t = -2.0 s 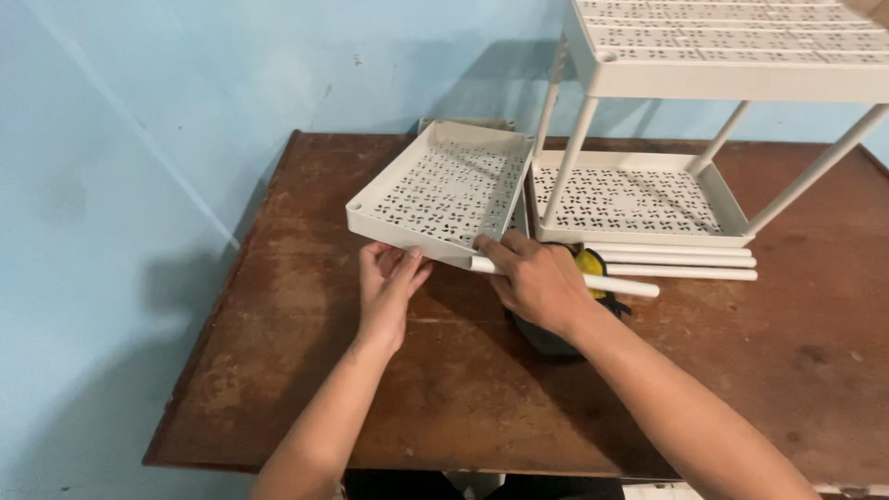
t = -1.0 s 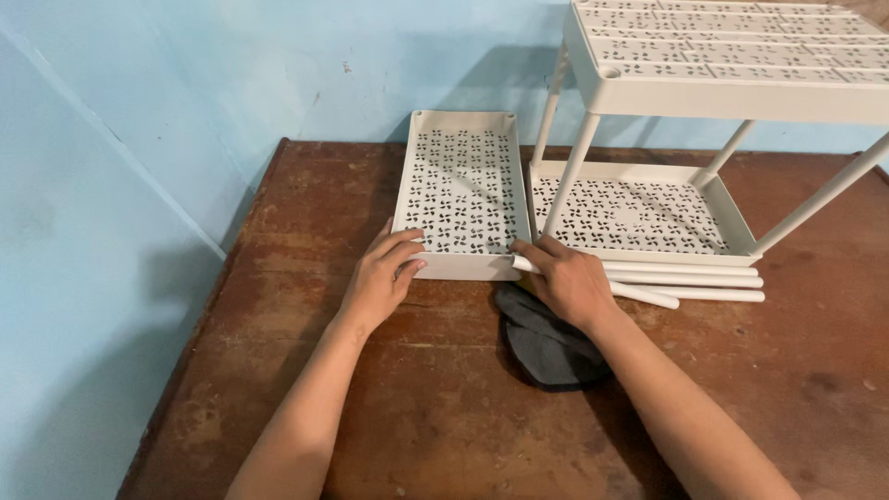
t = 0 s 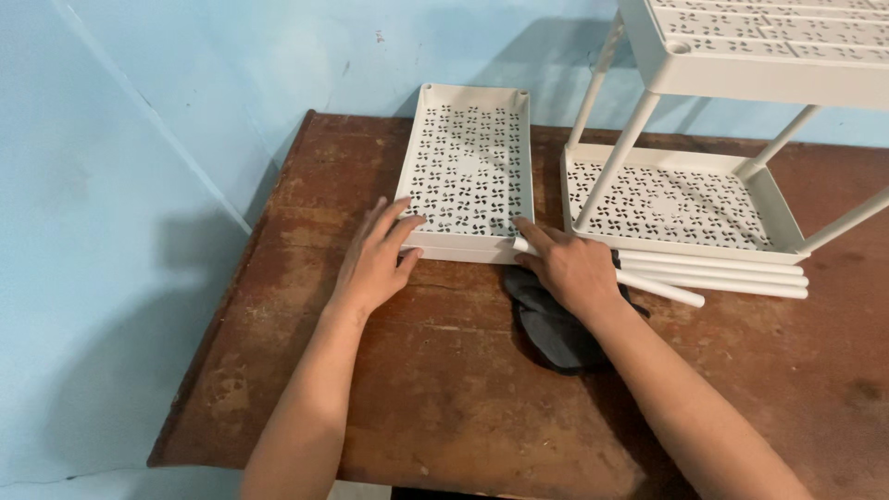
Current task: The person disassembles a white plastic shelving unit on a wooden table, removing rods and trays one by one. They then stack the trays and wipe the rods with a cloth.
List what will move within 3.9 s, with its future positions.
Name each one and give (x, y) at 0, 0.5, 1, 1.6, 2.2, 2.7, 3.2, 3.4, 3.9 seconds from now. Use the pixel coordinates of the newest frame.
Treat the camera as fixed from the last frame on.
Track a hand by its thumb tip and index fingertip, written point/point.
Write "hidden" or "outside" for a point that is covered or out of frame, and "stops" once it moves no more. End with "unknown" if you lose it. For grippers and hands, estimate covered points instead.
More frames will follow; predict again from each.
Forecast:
white perforated plastic tray: (468, 168) (438, 178) stops
white perforated shelf tray: (778, 35) (778, 35) (778, 35) (778, 35) (778, 35) (778, 35) (769, 38) (760, 43) (773, 40)
white plastic rod: (608, 274) (710, 284) (733, 305) (751, 298) (683, 305) stops
white plastic rod: (615, 160) (615, 160) (615, 160) (615, 160) (615, 160) (576, 166) (567, 166) (569, 170) (574, 172)
gray and yellow cloth: (567, 322) (568, 302) (601, 353) (869, 345) outside stops
left hand: (419, 248)/(421, 219) (574, 325)/(584, 282) (621, 327)/(629, 301) (702, 300)/(695, 298) (664, 248)/(669, 246) (624, 105)/(596, 76) (602, 109)/(605, 112) (609, 115)/(606, 111) (625, 114)/(611, 131)
right hand: (520, 259)/(520, 218) (642, 292)/(620, 255) (680, 312)/(656, 285) (777, 332)/(758, 283) (799, 327)/(802, 272) (727, 144)/(754, 80) (661, 106)/(671, 38) (657, 111)/(668, 48) (662, 119)/(678, 51)

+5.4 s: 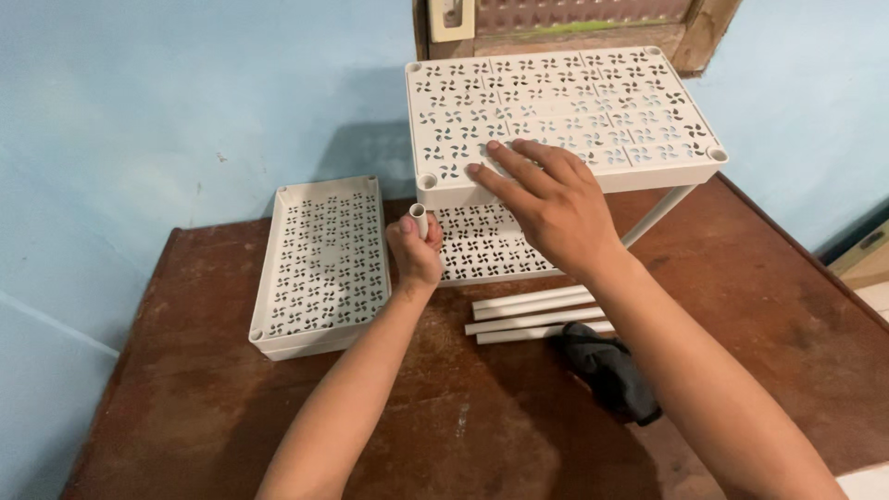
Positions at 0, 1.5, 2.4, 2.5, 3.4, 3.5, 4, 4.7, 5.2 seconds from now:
white perforated shelf tray: (558, 118) (543, 106) (204, 147) (189, 154) (191, 240) (192, 239) (199, 244) stops
white perforated shelf tray: (500, 239) (529, 237) (391, 162) (372, 168) (336, 218) (337, 213) (343, 224) (368, 212) (381, 208)
white plastic rod: (421, 243) (429, 263) (315, 309) (291, 312) (220, 316) (219, 316) (231, 336) (248, 317) (215, 324)
white plastic rod: hidden hidden (327, 280) (326, 288) (319, 352) (331, 349) (314, 351) stops
white plastic rod: (658, 215) (661, 194) (296, 69) (275, 96) (267, 111) (269, 110) (282, 110) stops
white plastic rod: hidden hidden hidden hidden (287, 196) (291, 195) (304, 190) stops
left hand: (402, 219)/(431, 240) (400, 193)/(418, 182) (120, 320)/(169, 318) (109, 336)/(172, 321) (209, 342)/(221, 337) (263, 344)/(264, 335) (299, 327)/(294, 313) (375, 308)/(337, 297) (344, 324)/(311, 312)
right hand: (523, 188)/(474, 164) (456, 309)/(460, 264) (363, 312)/(337, 289) (345, 311)/(318, 288) (275, 318)/(258, 291) (279, 321)/(259, 293) (353, 347)/(334, 279) (369, 323)/(367, 272) (373, 326)/(371, 268)

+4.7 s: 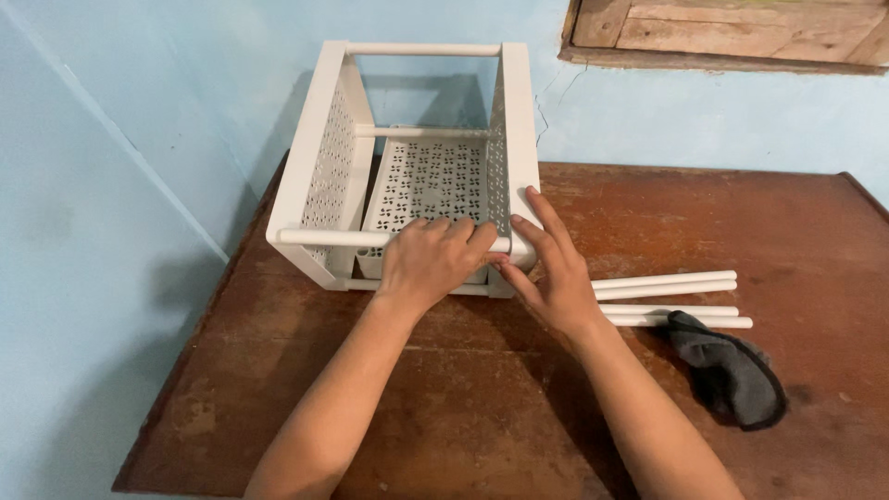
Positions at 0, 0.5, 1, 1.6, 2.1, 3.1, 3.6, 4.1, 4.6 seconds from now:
white perforated shelf tray: (514, 164) (518, 164) (522, 173) (522, 173) (522, 173) (522, 173) (527, 171) (523, 172) (535, 181)
white plastic rod: (394, 240) (374, 240) (476, 276) (639, 328) (652, 322) (683, 309) (659, 310) stops
gray and yellow cloth: (726, 371) (726, 371) (726, 371) (768, 404) (788, 383) (741, 377) stops
left hand: (505, 256)/(471, 238) (482, 263)/(450, 247) (537, 286)/(555, 263) (628, 338)/(662, 317) (665, 336)/(681, 311) (637, 335)/(639, 325) (471, 311)/(476, 299) (494, 308)/(492, 289) (502, 311)/(482, 302)
right hand: (499, 268)/(516, 218) (502, 272)/(519, 215) (578, 304)/(582, 280) (778, 398)/(778, 364) (764, 371)/(768, 308) (681, 339)/(685, 316) (492, 289)/(536, 245) (499, 285)/(532, 260) (500, 294)/(546, 253)

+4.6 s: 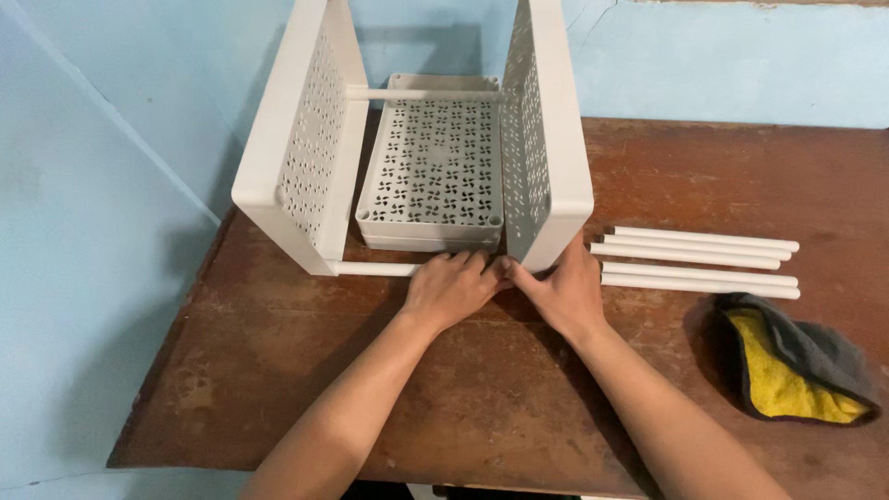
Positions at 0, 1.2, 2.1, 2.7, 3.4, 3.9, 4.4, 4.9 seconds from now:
white perforated shelf tray: (303, 132) (302, 158) (323, 137) (316, 133) (320, 139) (325, 143) (311, 149) (306, 163)
white plastic rod: (421, 269) (440, 285) (446, 275) (442, 276) (446, 283) (446, 285) (460, 299) (585, 322)
left hand: (507, 279)/(485, 269) (472, 287)/(486, 265) (327, 288)/(286, 259) (329, 280)/(294, 261) (328, 282)/(297, 284) (335, 291)/(302, 291) (329, 292)/(294, 291) (438, 351)/(430, 342)
right hand: (506, 261)/(556, 215) (500, 294)/(534, 300) (352, 294)/(354, 272) (338, 288)/(351, 271) (336, 291)/(346, 269) (348, 298)/(351, 278) (365, 312)/(373, 284) (537, 373)/(499, 325)

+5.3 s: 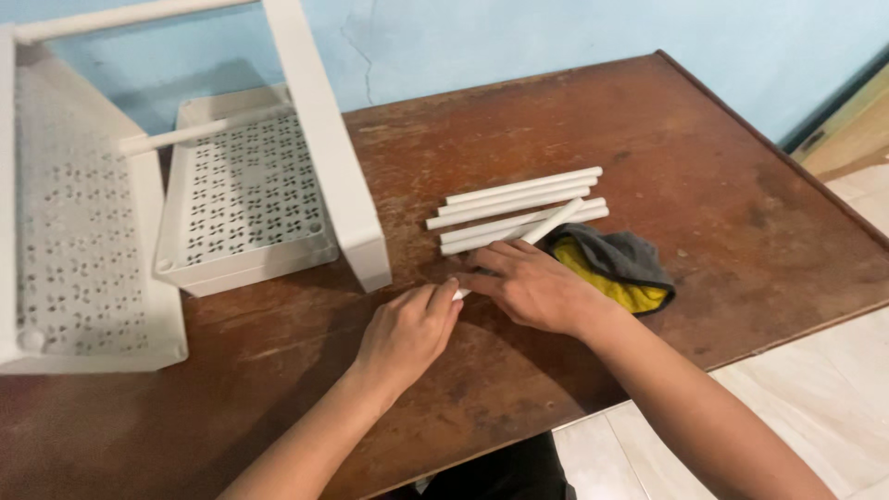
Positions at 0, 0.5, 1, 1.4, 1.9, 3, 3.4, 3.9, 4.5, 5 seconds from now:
white perforated shelf tray: (83, 215) (83, 215) (83, 215) (100, 228) (50, 213) (90, 108) (106, 110) (188, 108) (217, 120) (254, 126)
white perforated shelf tray: (331, 146) (331, 146) (331, 146) (334, 164) (291, 184) (139, 324) (30, 363) (81, 323) (27, 310) (43, 290)
white plastic rod: (518, 249) (549, 245) (521, 232) stops
white plastic rod: (136, 14) (136, 14) (136, 14) (180, 42) (182, 38) (271, 93) (264, 154) (265, 178) (238, 202) (245, 212)
white plastic rod: (211, 128) (211, 128) (211, 128) (229, 140) (212, 140) (266, 152) (269, 215) (288, 273) (261, 310) (260, 325)
left hand: (460, 303)/(452, 283) (474, 272)/(479, 257) (444, 311)/(442, 305) (369, 298)/(311, 246) (294, 331)/(275, 296) outside outside outside (31, 418)/outside outside
right hand: (493, 296)/(459, 276) (569, 261)/(562, 242) (509, 244)/(503, 207) (352, 219)/(361, 173) (304, 249)/(280, 185) (185, 339)/(128, 280) (102, 428)/(24, 386) (108, 402)/(80, 375) outside outside

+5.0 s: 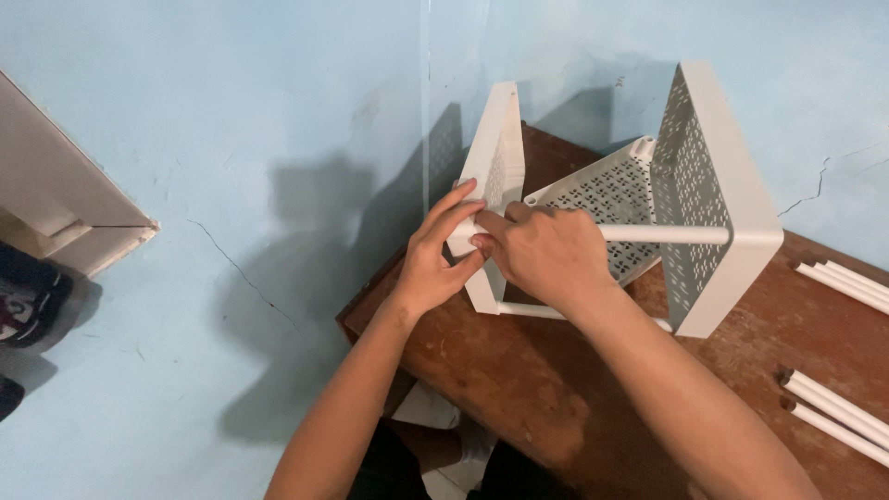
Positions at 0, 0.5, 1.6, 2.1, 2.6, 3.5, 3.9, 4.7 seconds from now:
white perforated shelf tray: (711, 194) (683, 173) (673, 147) (668, 158) (650, 174) stops
white perforated shelf tray: (490, 194) (484, 190) (466, 187) stops
white plastic rod: (606, 233) (589, 225) (582, 218) (582, 222) (670, 303) outside outside outside
white plastic rod: (583, 315) (582, 298) (572, 285) (564, 280) stops
left hand: (487, 250)/(483, 204) (486, 259)/(493, 205) (689, 241)/(659, 210) (678, 269)/(634, 237) (706, 354)/(728, 333) (839, 455)/(869, 454) (841, 447)/(867, 442) (751, 391)/(755, 388)
right hand: (480, 240)/(494, 225) (487, 255)/(502, 223) (677, 246)/(710, 193) (681, 263)/(712, 204) (747, 308)/(743, 275) outside outside (804, 395)/(810, 372)

